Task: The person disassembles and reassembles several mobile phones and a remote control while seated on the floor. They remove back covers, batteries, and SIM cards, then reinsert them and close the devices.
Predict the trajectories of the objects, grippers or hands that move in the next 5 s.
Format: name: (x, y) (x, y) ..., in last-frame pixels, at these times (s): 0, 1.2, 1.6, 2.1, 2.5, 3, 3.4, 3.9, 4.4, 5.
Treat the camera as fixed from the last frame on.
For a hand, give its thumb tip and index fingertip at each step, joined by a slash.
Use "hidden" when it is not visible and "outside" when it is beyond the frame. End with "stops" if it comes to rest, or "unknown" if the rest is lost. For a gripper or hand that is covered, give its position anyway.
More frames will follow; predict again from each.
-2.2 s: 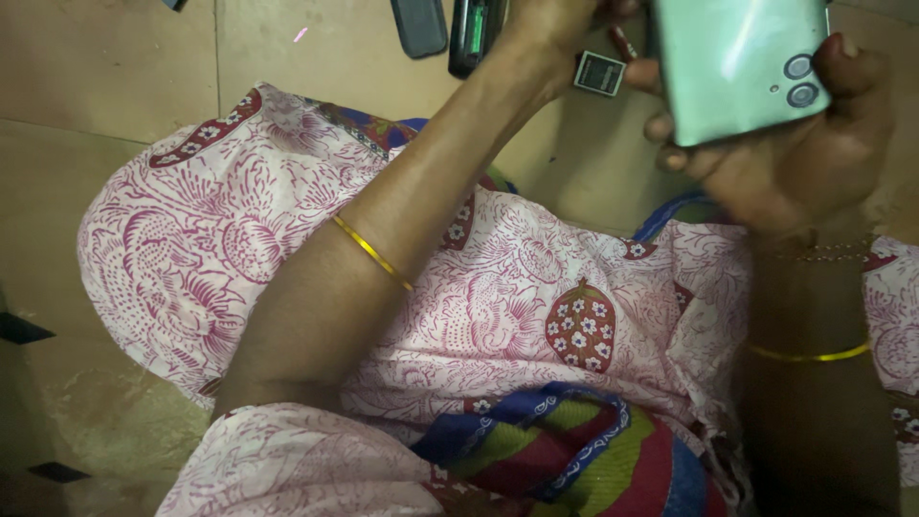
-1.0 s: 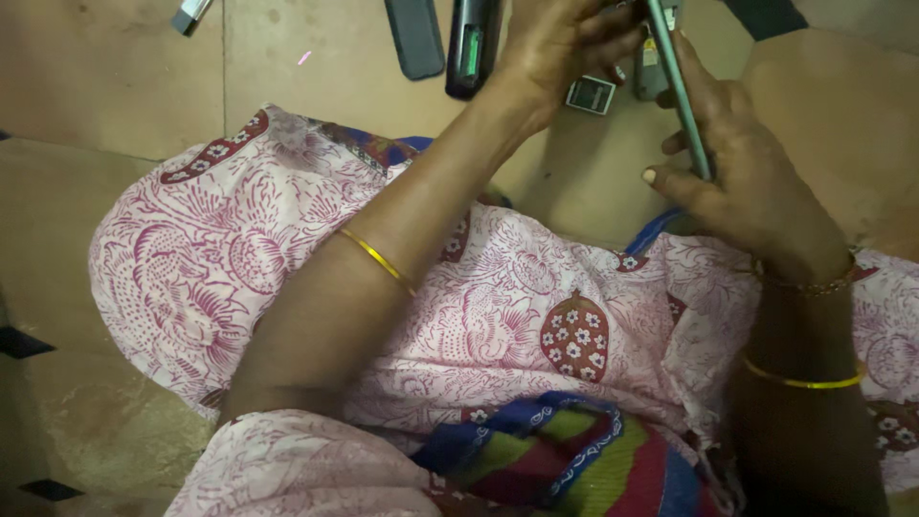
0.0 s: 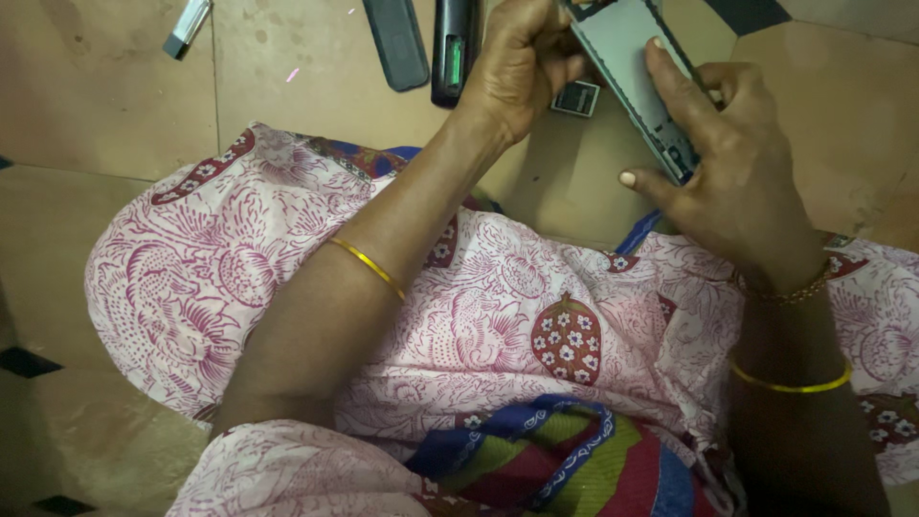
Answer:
mint green smartphone with cracked loose screen: (635, 79) (605, 72) (620, 144) (615, 133) (619, 138) (619, 145) (622, 152) (627, 160) (630, 164) (619, 165)
left hand: outside/(576, 13) outside (662, 75)/(696, 105) (616, 24)/(690, 72) (620, 28)/(692, 78) (621, 23)/(700, 86) (624, 14)/(719, 86) (653, 16)/(725, 132) (664, 27)/(719, 144) (656, 31)/(705, 135)
right hand: (628, 185)/(657, 52) (726, 78)/(726, 27) (841, 17)/outside (816, 26)/outside (807, 25)/outside (787, 33)/outside (779, 32)/(798, 3) (810, 24)/(823, 14) (793, 36)/(810, 18) (798, 44)/(823, 15)

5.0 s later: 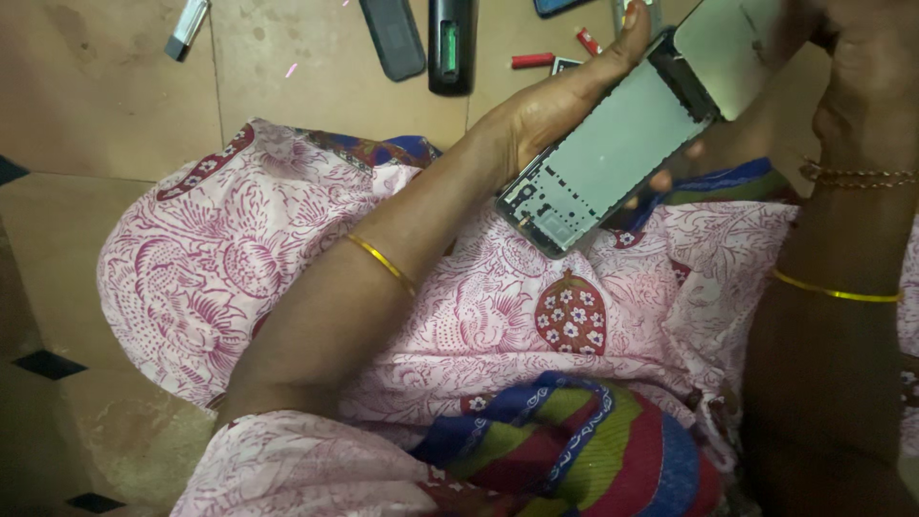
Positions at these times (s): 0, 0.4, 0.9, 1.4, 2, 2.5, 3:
mint green smartphone with cracked loose screen: (609, 146) (605, 146) (590, 88) (591, 65) (588, 80) (577, 58) (580, 43)
left hand: (635, 2)/(696, 110) (626, 3)/(691, 101) outside/(641, 9) outside outside outside outside
right hand: (791, 7)/outside (831, 16)/outside (800, 78)/(849, 22) (670, 164)/(711, 85) (753, 118)/(788, 67) (758, 106)/(747, 97) (617, 88)/(590, 53)

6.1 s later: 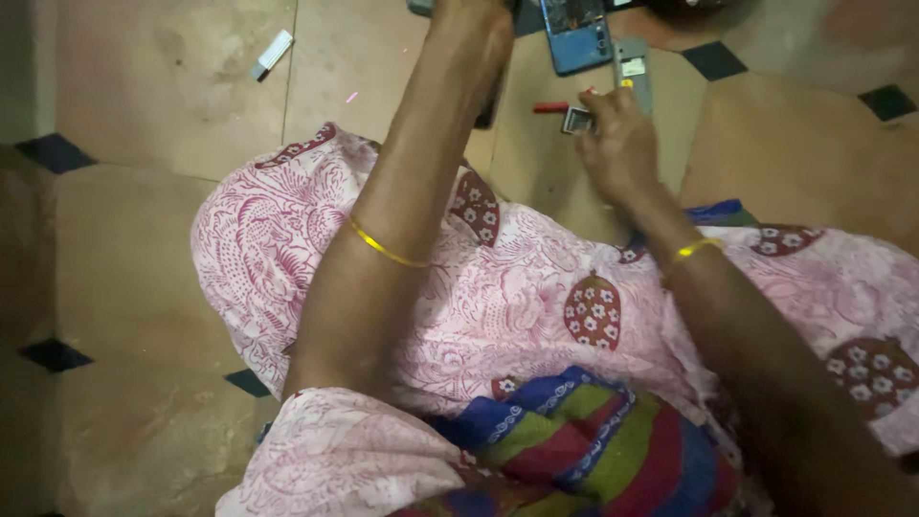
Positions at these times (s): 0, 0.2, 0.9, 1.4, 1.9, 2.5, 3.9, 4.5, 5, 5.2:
grey feature phone: (632, 72) (632, 72) (632, 72) (638, 57) (656, 67) (572, 142) (598, 23) (594, 45) (589, 55) (589, 59)
Samsung phone battery: (577, 122) (583, 146) (673, 105) hidden hidden (700, 197) (679, 69) (680, 71) (655, 51) (629, 49)
right hand: (585, 135)/(587, 105) (574, 160)/(591, 132) (691, 83)/(680, 85) (629, 95)/(668, 80) (633, 102)/(658, 99) (704, 137)/(668, 150) (713, 68)/(684, 60) (706, 71)/(692, 42) (663, 67)/(669, 29) (638, 68)/(643, 36)

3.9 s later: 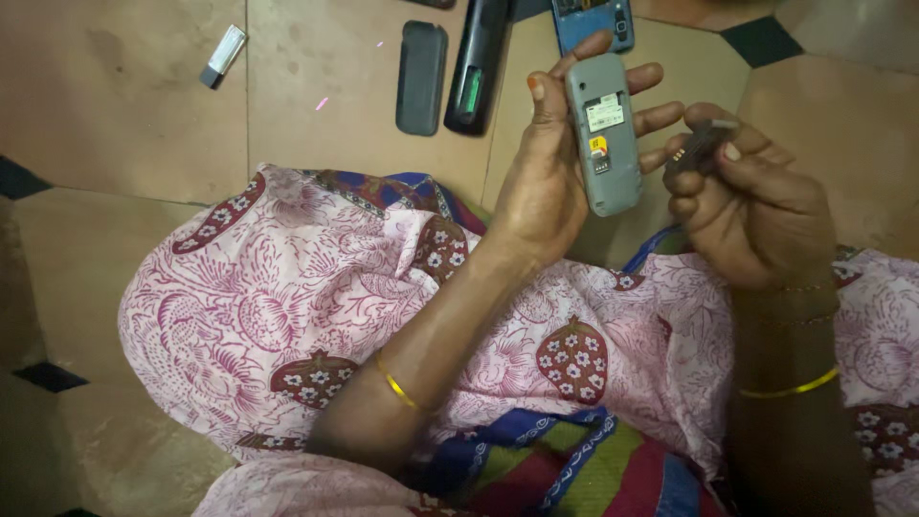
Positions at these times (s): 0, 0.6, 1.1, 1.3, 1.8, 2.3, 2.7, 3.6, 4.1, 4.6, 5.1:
grey feature phone: (603, 135) (597, 149) (592, 147) (591, 147) (595, 143) (601, 142) (609, 157) (607, 139) (675, 82) (683, 68) (670, 73)
Samsung phone battery: (698, 148) (699, 157) (670, 147) (638, 153) (604, 169) (608, 169) (614, 155) (608, 130) (677, 66) (686, 59) (678, 61)
left hand: (527, 88)/(605, 35) (528, 90)/(602, 39) (515, 88)/(588, 42) (520, 86)/(592, 45) (527, 84)/(601, 47) (537, 88)/(609, 44) (551, 89)/(627, 57) (552, 84)/(609, 49) (507, 63)/(504, 36) (489, 53)/(483, 40) (514, 60)/(505, 48)
right hand: (738, 148)/(705, 132) (729, 155)/(716, 117) (678, 158)/(689, 112) (649, 163)/(657, 131) (583, 199)/(599, 165) (587, 195)/(604, 158) (605, 183)/(617, 145) (647, 127)/(656, 118) (697, 95)/(687, 105) (677, 98)/(692, 88) (604, 121)/(615, 95)

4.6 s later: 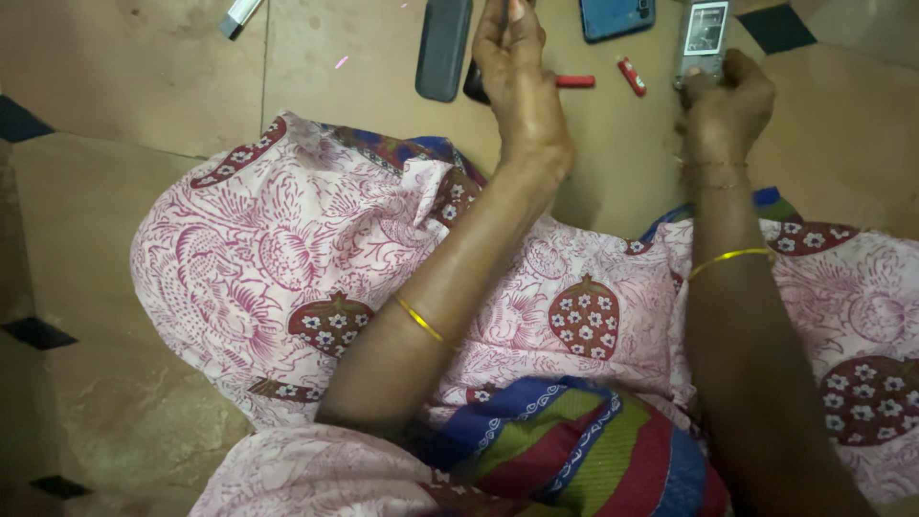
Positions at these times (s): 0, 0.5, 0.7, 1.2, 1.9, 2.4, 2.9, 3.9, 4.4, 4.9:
grey feature phone: (704, 34) (675, 34) stops
black remote control: (475, 80) (475, 80) (475, 80) (475, 80) outside (585, 72) (593, 59) (584, 60) (578, 68) (581, 71)
red AAA battery: (630, 76) (626, 77) (609, 88) (586, 105) (616, 105) (648, 104) (745, 69) (686, 101) (627, 131) (634, 106)
left hand: (515, 5)/outside (537, 18)/(527, 9) (555, 20)/(538, 10) outside outside outside/(602, 12) outside outside stops
right hand: (693, 72)/(708, 63) (621, 90)/(633, 62) (606, 90)/(615, 82) (592, 78)/(577, 61) (492, 35)/(531, 36) (601, 130)/(624, 87) (730, 83)/(742, 40) (668, 125)/(725, 53) (657, 137)/(646, 94) (655, 114)/(654, 100)

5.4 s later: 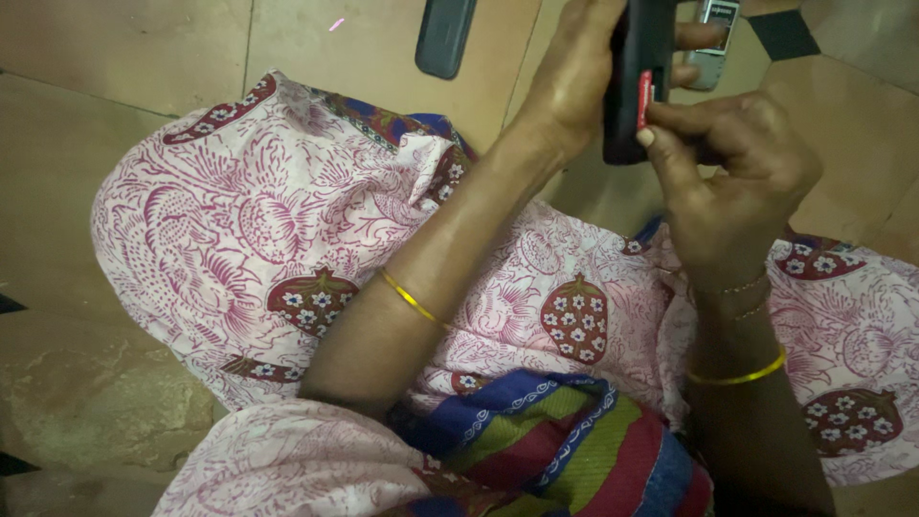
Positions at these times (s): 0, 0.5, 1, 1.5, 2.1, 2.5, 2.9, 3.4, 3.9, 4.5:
black remote control: (640, 75) (633, 70) (632, 72) (558, 45) (563, 45) (563, 41) (572, 39) (584, 45) (596, 52) (605, 59)
red AAA battery: (645, 101) (642, 82) hidden hidden hidden hidden hidden hidden hidden hidden
red AAA battery: (596, 80) (596, 80) (596, 80) (596, 80) (591, 107) (659, 55) (694, 46) (633, 85) (607, 63) (614, 80)
right hand: (649, 123)/(665, 107) (689, 133)/(666, 111) (634, 123)/(656, 71) (636, 100)/(649, 49) (588, 111)/(600, 89) (655, 70)/(690, 13) (675, 55)/(725, 20) (641, 86)/(655, 63) (618, 102)/(614, 85) (634, 99)/(626, 91)

